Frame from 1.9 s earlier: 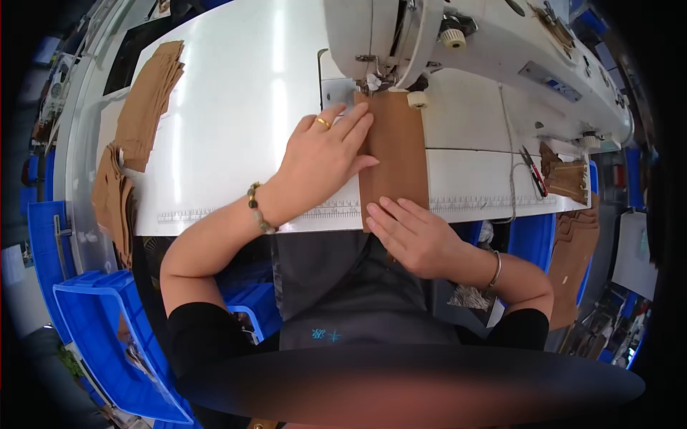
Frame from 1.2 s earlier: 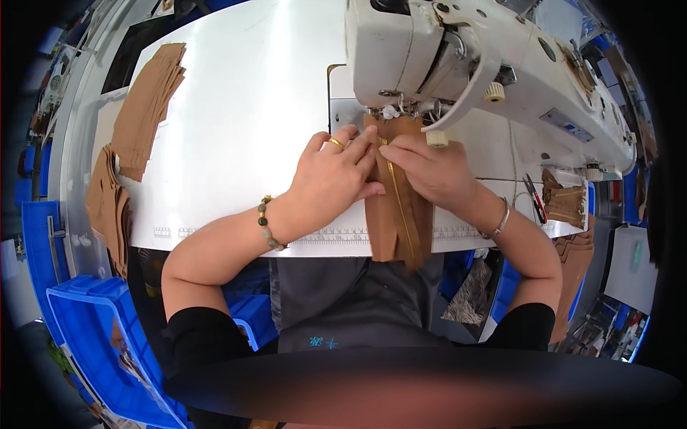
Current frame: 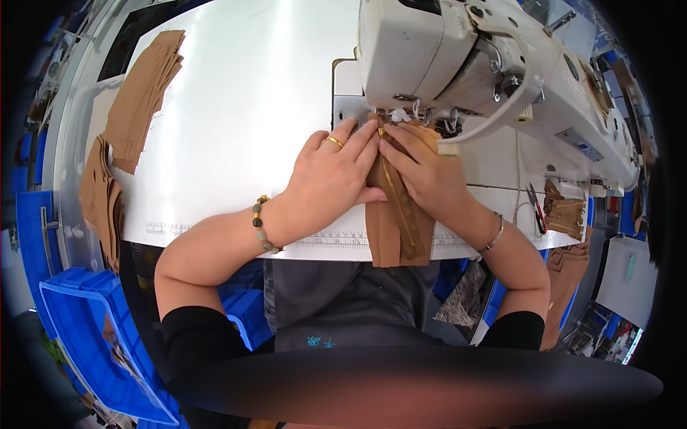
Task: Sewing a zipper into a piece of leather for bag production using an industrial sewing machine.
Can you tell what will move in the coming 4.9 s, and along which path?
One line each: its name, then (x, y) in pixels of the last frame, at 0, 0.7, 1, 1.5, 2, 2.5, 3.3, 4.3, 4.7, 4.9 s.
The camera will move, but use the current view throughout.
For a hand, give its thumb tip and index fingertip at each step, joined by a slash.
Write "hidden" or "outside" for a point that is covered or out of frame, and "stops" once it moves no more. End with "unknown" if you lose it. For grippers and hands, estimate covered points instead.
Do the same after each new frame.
brown zipper with gold teeth: (395, 193) (394, 199) (396, 191) (398, 187) (386, 187) (387, 189) (380, 180) (381, 182) stops
left hand: (376, 192)/(374, 133) (377, 201)/(376, 138) (378, 198)/(377, 133) (382, 192)/(380, 128) (361, 192)/(385, 149) (359, 182)/(381, 150) (359, 227)/(381, 200) (377, 254)/(381, 207) (334, 276)/(330, 242) (131, 186)/(118, 175)
right hand: (400, 165)/(380, 144) (403, 172)/(384, 148) (403, 167)/(387, 141) (404, 164)/(390, 139) (397, 184)/(392, 166) (400, 180)/(392, 145) (373, 260)/(370, 248) (377, 183)/(381, 142) (380, 207)/(381, 142) (382, 206)/(384, 141)

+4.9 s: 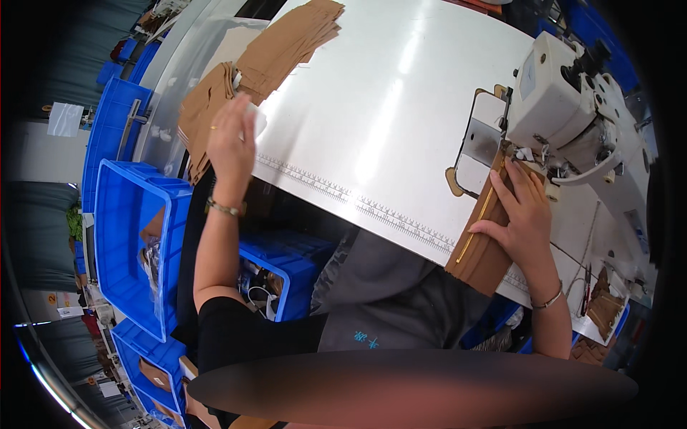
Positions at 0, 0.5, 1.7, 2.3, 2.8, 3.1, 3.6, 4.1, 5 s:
brown rectangular lining piece: (497, 223) (499, 220) (494, 228) (485, 243) (492, 271) (496, 275) stops
brown zipper with gold teeth: (482, 211) (483, 208) (479, 208) (473, 218) (451, 248) (458, 248) (458, 248) (457, 246) (472, 216)
brown leather panel with zipper slot: hidden (214, 109) (218, 100) (413, 209) (425, 247) (436, 240) (437, 238) (436, 234) (448, 201)
left hand: (255, 113)/(246, 98) (230, 85)/(216, 99) (221, 85)/(224, 93) (386, 301)/(424, 251) (461, 228)/(485, 180) (477, 209)/(491, 169) (471, 191)/(493, 165) (470, 186)/(493, 161) (471, 181)/(486, 154)
right hand: (472, 229)/(495, 173) (472, 226)/(496, 171) (469, 223)/(494, 174) (472, 217)/(492, 176) (483, 214)/(494, 175) (474, 229)/(486, 189) (482, 220)/(490, 184) (486, 217)/(489, 185) (486, 219)/(487, 180)

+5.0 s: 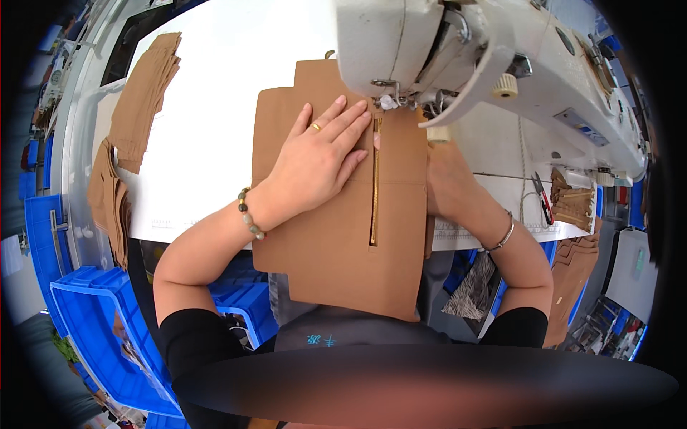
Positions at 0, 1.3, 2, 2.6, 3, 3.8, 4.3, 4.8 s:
brown rectangular lining piece: (430, 231) (429, 230) (432, 216) (435, 215) (436, 205) (441, 185) (439, 187) (439, 193)
brown zipper with gold teeth: (376, 184) (376, 182) (379, 178) (383, 177) stops
left hand: (358, 151)/(363, 116) (356, 150)/(372, 121) (358, 149)/(372, 121) (373, 164)/(376, 120) (376, 161)/(375, 120) (378, 166)/(377, 122) stops
right hand: (393, 180)/(376, 141) (394, 180)/(378, 139) (413, 169)/(403, 139) (389, 171)/(387, 127) (422, 167)/(426, 139) (637, 178)/(635, 166) (538, 169)/(539, 157) (387, 151)/(401, 108)

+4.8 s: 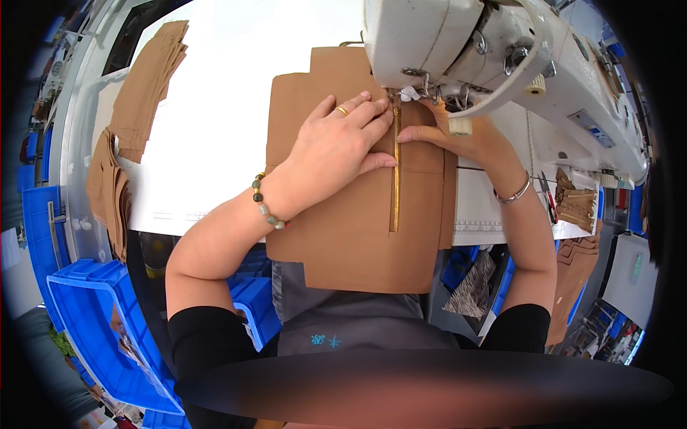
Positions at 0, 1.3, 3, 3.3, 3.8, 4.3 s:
brown rectangular lining piece: (450, 188) (449, 184) (448, 200) (448, 198) (447, 197) (451, 172)
brown zipper with gold teeth: (397, 168) (395, 168) (394, 161) stops
brown leather panel with zipper slot: (357, 165) (359, 164) (358, 159) (358, 155) (358, 153) (365, 148)
left hand: (390, 161)/(387, 113) (385, 161)/(387, 114) (387, 172)/(384, 115) (384, 167)/(383, 112) (382, 174)/(377, 117) (359, 219)/(369, 202)
right hand: (399, 144)/(414, 102) (461, 97)/(459, 92) (400, 162)/(400, 110) (400, 158)/(403, 113) (406, 132)/(411, 116) (438, 228)/(448, 223)

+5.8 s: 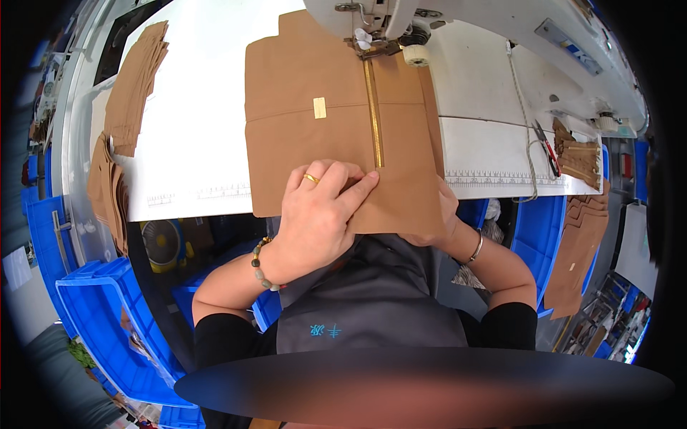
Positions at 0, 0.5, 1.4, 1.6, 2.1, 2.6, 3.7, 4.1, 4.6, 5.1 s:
brown rectangular lining piece: (434, 123) (433, 125) (433, 124) (433, 124) (432, 117) (438, 179) hidden hidden hidden hidden
brown zipper with gold teeth: (374, 112) (374, 112) (373, 112) (373, 112) (373, 111) (374, 121) (373, 103) (372, 96) (370, 94) (369, 84)
brown leather panel with zipper slot: (339, 110) (340, 110) (340, 111) (339, 112) (339, 111) (340, 114) (336, 98) (337, 79) (336, 74) (335, 69)
left hand: (352, 207)/(372, 175) (351, 207)/(372, 177) (363, 218)/(371, 178) (384, 248)/(372, 184) (358, 199)/(370, 161) (371, 190)/(361, 117) (367, 167)/(364, 93) (367, 143)/(359, 74) (366, 141)/(358, 72) (364, 148)/(361, 92)
right hand: (383, 213)/(380, 191) (391, 220)/(387, 193) (421, 212)/(416, 190) (433, 177)/(434, 167) (389, 195)/(382, 176) (384, 161)/(370, 106) (386, 162)/(380, 97) (380, 135)/(379, 83) (378, 134)/(380, 85) (386, 146)/(381, 103)

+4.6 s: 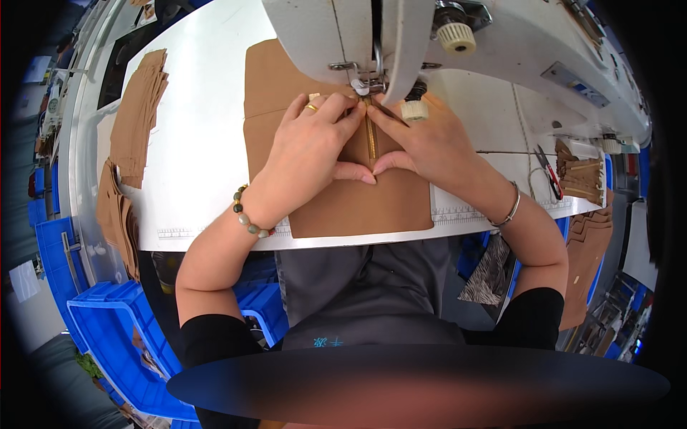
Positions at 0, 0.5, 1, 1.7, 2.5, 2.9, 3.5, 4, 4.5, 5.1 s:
brown zipper with gold teeth: (370, 129) (369, 120) (369, 111) (369, 108) (370, 100) hidden hidden hidden hidden (436, 99)
brown leather panel with zipper slot: (336, 110) (334, 106) (332, 93) (324, 87) (316, 78) (311, 72) (309, 74) (309, 75) (308, 69) (449, 82)
left hand: (368, 178)/(358, 107) (366, 185)/(361, 129) (364, 164)/(363, 118) (369, 178)/(364, 128) (369, 156)/(360, 107) (370, 157)/(365, 114) (369, 150)/(362, 106) (369, 150)/(360, 106) (367, 143)/(355, 107) (338, 109)/(336, 84)
right hand: (380, 170)/(380, 120) (387, 182)/(382, 140) (383, 168)/(380, 133) (383, 162)/(377, 129) (383, 146)/(376, 111) (395, 137)/(385, 112) (376, 140)/(377, 108) (377, 142)/(376, 108) (378, 145)/(375, 106) (359, 224)/(350, 163)

